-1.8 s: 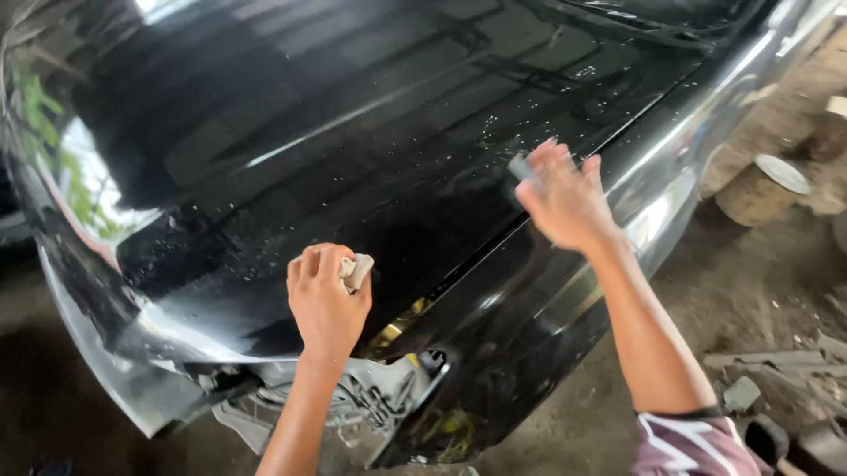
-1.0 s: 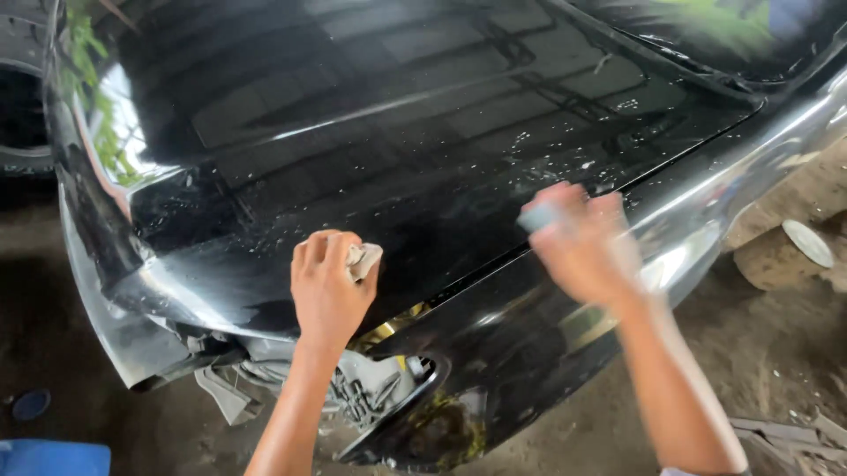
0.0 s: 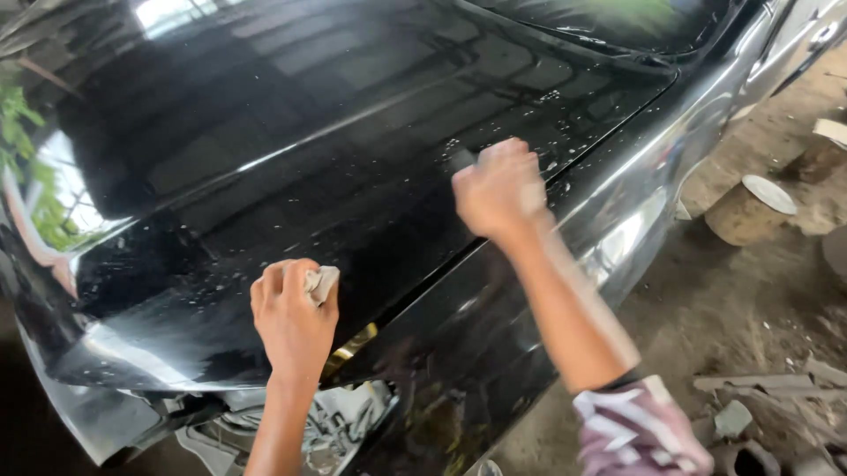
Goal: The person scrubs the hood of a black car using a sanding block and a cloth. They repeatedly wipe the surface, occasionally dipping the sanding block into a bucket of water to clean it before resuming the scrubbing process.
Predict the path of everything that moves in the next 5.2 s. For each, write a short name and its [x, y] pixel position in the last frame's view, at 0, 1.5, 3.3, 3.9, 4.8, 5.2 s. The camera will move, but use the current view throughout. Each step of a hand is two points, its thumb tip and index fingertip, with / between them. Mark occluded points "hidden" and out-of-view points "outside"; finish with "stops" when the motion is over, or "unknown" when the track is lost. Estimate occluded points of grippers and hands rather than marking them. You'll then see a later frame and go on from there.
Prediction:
grey sandpaper sanding block: [466, 163] [426, 216] [587, 59] [522, 151] [574, 74] [500, 154]
crumpled off-white cloth: [322, 283] [350, 260] [338, 250] [295, 251] [255, 265] [262, 254]
left hand: [331, 280]/[316, 271] [360, 261]/[343, 240] [350, 239]/[325, 233] [316, 239]/[289, 245] [281, 261]/[252, 267] [288, 256]/[261, 261]
right hand: [460, 198]/[469, 175] [432, 233]/[451, 187] [568, 81]/[587, 53] [544, 145]/[558, 117] [580, 92]/[585, 59] [517, 170]/[525, 141]

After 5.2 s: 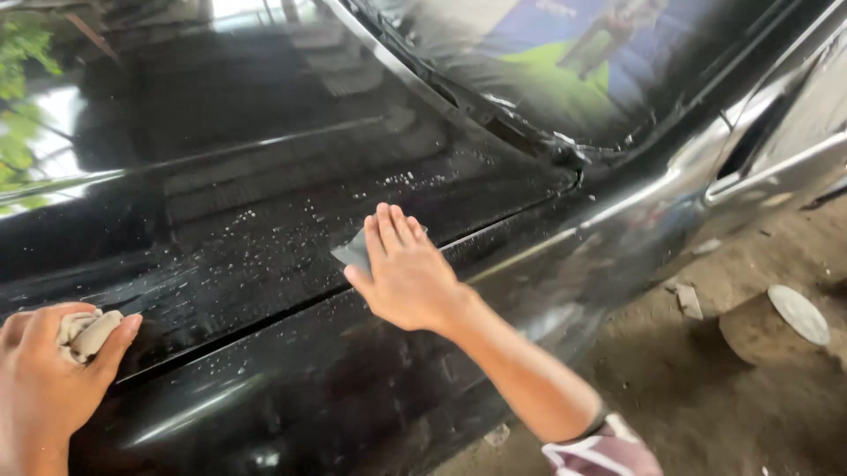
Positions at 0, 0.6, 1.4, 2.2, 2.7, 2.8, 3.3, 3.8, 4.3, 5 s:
grey sandpaper sanding block: [356, 253] [424, 227] [232, 311] [307, 258] [245, 306] [150, 366] outside outside [67, 360] [422, 181]
crumpled off-white cloth: [87, 333] [105, 338] [123, 356] [113, 358] [98, 377] [100, 369] [31, 394] outside outside [56, 307]
left hand: [122, 337]/[86, 340] [161, 334]/[105, 323] [167, 362]/[118, 344] [153, 363]/[113, 339] [140, 372]/[102, 351] [131, 374]/[96, 353] [55, 393]/[16, 378] outside [8, 360]/outside [91, 317]/[46, 284]
right hand: [370, 272]/[389, 240] [428, 243]/[450, 204] [249, 317]/[269, 269] [302, 280]/[327, 248] [258, 314]/[274, 283] [175, 372]/[181, 332] outside/[42, 415] outside [93, 364]/[104, 320] [395, 204]/[411, 190]

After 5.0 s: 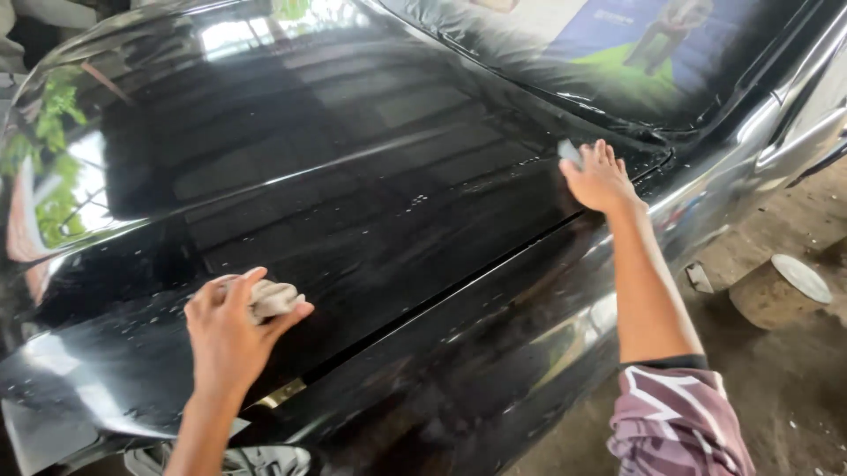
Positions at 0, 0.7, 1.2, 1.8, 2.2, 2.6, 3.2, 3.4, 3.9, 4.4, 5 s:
grey sandpaper sanding block: [570, 155] [465, 186] [492, 160] [580, 129] [469, 141] [351, 172] [465, 119] [476, 109] [528, 117] [582, 123] [540, 99]
crumpled off-white cloth: [273, 299] [488, 120] [474, 110] [216, 234] [262, 245] [334, 226] [322, 222] [321, 222] [326, 212] [322, 215] [331, 221]
left hand: [303, 306]/[260, 278] [494, 125]/[483, 123] [478, 118]/[460, 111] [236, 222]/[205, 221] [276, 244]/[252, 224] [340, 232]/[328, 208] [335, 226]/[314, 202] [337, 223]/[314, 205] [345, 212]/[319, 196] [341, 212]/[318, 199] [347, 215]/[322, 201]
right hand: [543, 179]/[555, 165] [474, 191]/[464, 152] [505, 172]/[506, 145] [552, 146]/[552, 118] [467, 161]/[462, 130] [368, 177]/[363, 147] [466, 135]/[468, 113] [478, 140]/[486, 137] [554, 104]/[560, 95] [576, 134]/[584, 113] [545, 109]/[547, 89]

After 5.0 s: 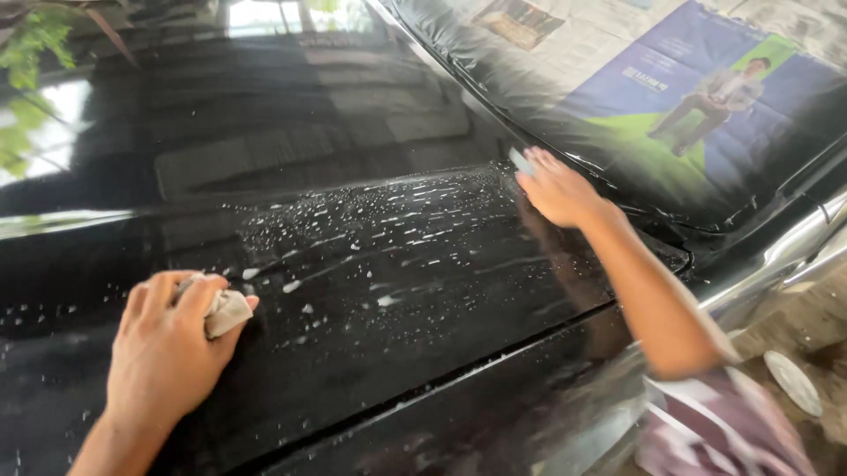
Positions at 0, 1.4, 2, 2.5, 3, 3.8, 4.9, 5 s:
grey sandpaper sanding block: [523, 163] [503, 167] [337, 246] [409, 243] [494, 262] [486, 237] [498, 215] [469, 220]
crumpled off-white cloth: [222, 309] [228, 285] [229, 276] [269, 280] [594, 186] [589, 141] [563, 136] [558, 142]
left hand: [246, 303]/[216, 281] [250, 283]/[220, 268] [252, 272]/[223, 257] [298, 264]/[266, 271] [518, 269]/[458, 219] [477, 246]/[437, 226] [539, 226]/[503, 206] [508, 224]/[471, 212]
right hand: [526, 176]/[532, 152] [469, 195]/[475, 196] [384, 263]/[403, 262] [417, 272]/[435, 232] [590, 186]/[577, 149] [592, 147]/[584, 112] [561, 140]/[549, 113] [558, 140]/[546, 115]

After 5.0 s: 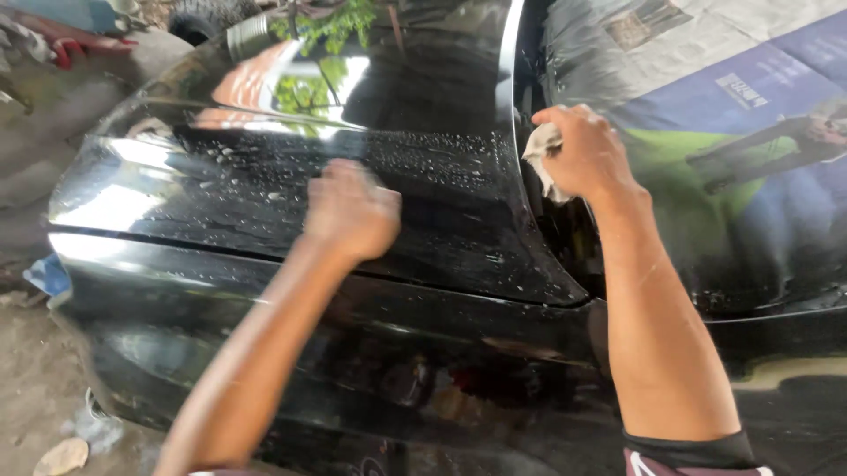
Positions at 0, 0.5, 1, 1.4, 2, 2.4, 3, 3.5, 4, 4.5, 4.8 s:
grey sandpaper sanding block: [363, 177] [476, 159] [489, 188] [508, 179] [527, 176] [579, 190] [518, 148] [539, 214] [581, 287] [388, 164] [521, 172]
crumpled off-white cloth: [545, 156] [552, 143] [537, 131] [566, 121] [585, 129] [588, 117] [572, 132] [568, 138] [548, 141] [546, 146] [538, 148]
left hand: [408, 202]/[385, 177] [489, 199]/[470, 195] [474, 197]/[456, 171] [491, 185]/[477, 180] [527, 202]/[508, 166] [566, 208]/[546, 168] [531, 174]/[514, 140] [540, 267]/[540, 218] [552, 323]/[561, 269] [411, 184]/[395, 164] [514, 182]/[495, 160]
right hand: [543, 152]/[537, 117] [546, 149]/[542, 113] [546, 143]/[531, 113] [554, 146]/[563, 107] [580, 147]/[573, 111] [585, 144]/[574, 110] [571, 139]/[565, 116] [571, 140]/[562, 113] [560, 151]/[536, 126] [555, 160]/[532, 135] [541, 155]/[526, 133]

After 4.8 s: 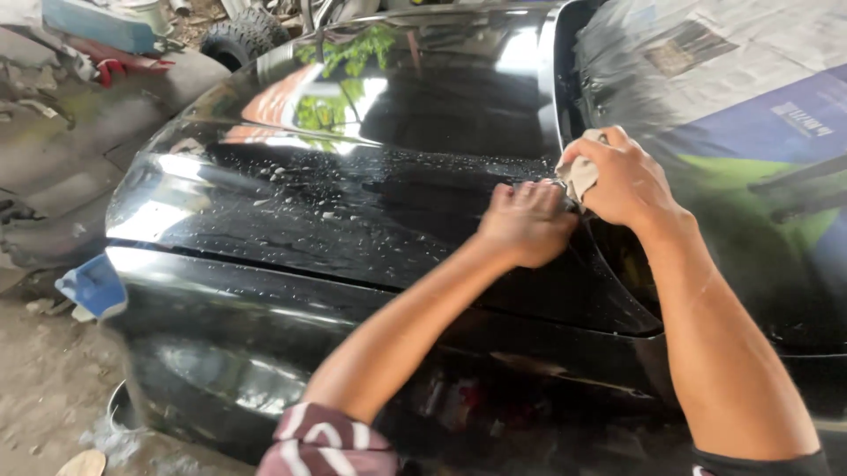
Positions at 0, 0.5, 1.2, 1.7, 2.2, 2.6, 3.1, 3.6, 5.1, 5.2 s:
grey sandpaper sanding block: [562, 196] [566, 189] [367, 159] [332, 177] [433, 236] [430, 233] [426, 229] [355, 241] [302, 206] [260, 198]
crumpled off-white cloth: [581, 173] [588, 163] [593, 170] [490, 202] [440, 180] [431, 183] [449, 188] [422, 213] [435, 225] [432, 229]
left hand: [556, 205]/[537, 183] [561, 206]/[545, 182] [403, 165]/[386, 149] [344, 194]/[328, 175] [435, 250]/[425, 211] [491, 267]/[497, 259] [413, 237]/[407, 215] [343, 253]/[337, 244] [305, 221]/[299, 212] [281, 205]/[274, 200]
right hand: [583, 180]/[570, 159] [589, 173]/[574, 151] [588, 177]/[575, 151] [480, 226]/[480, 191] [430, 186]/[442, 176] [429, 189]/[439, 182] [437, 196]/[456, 183] [413, 219]/[429, 199] [425, 238]/[435, 217] [421, 236]/[432, 219]

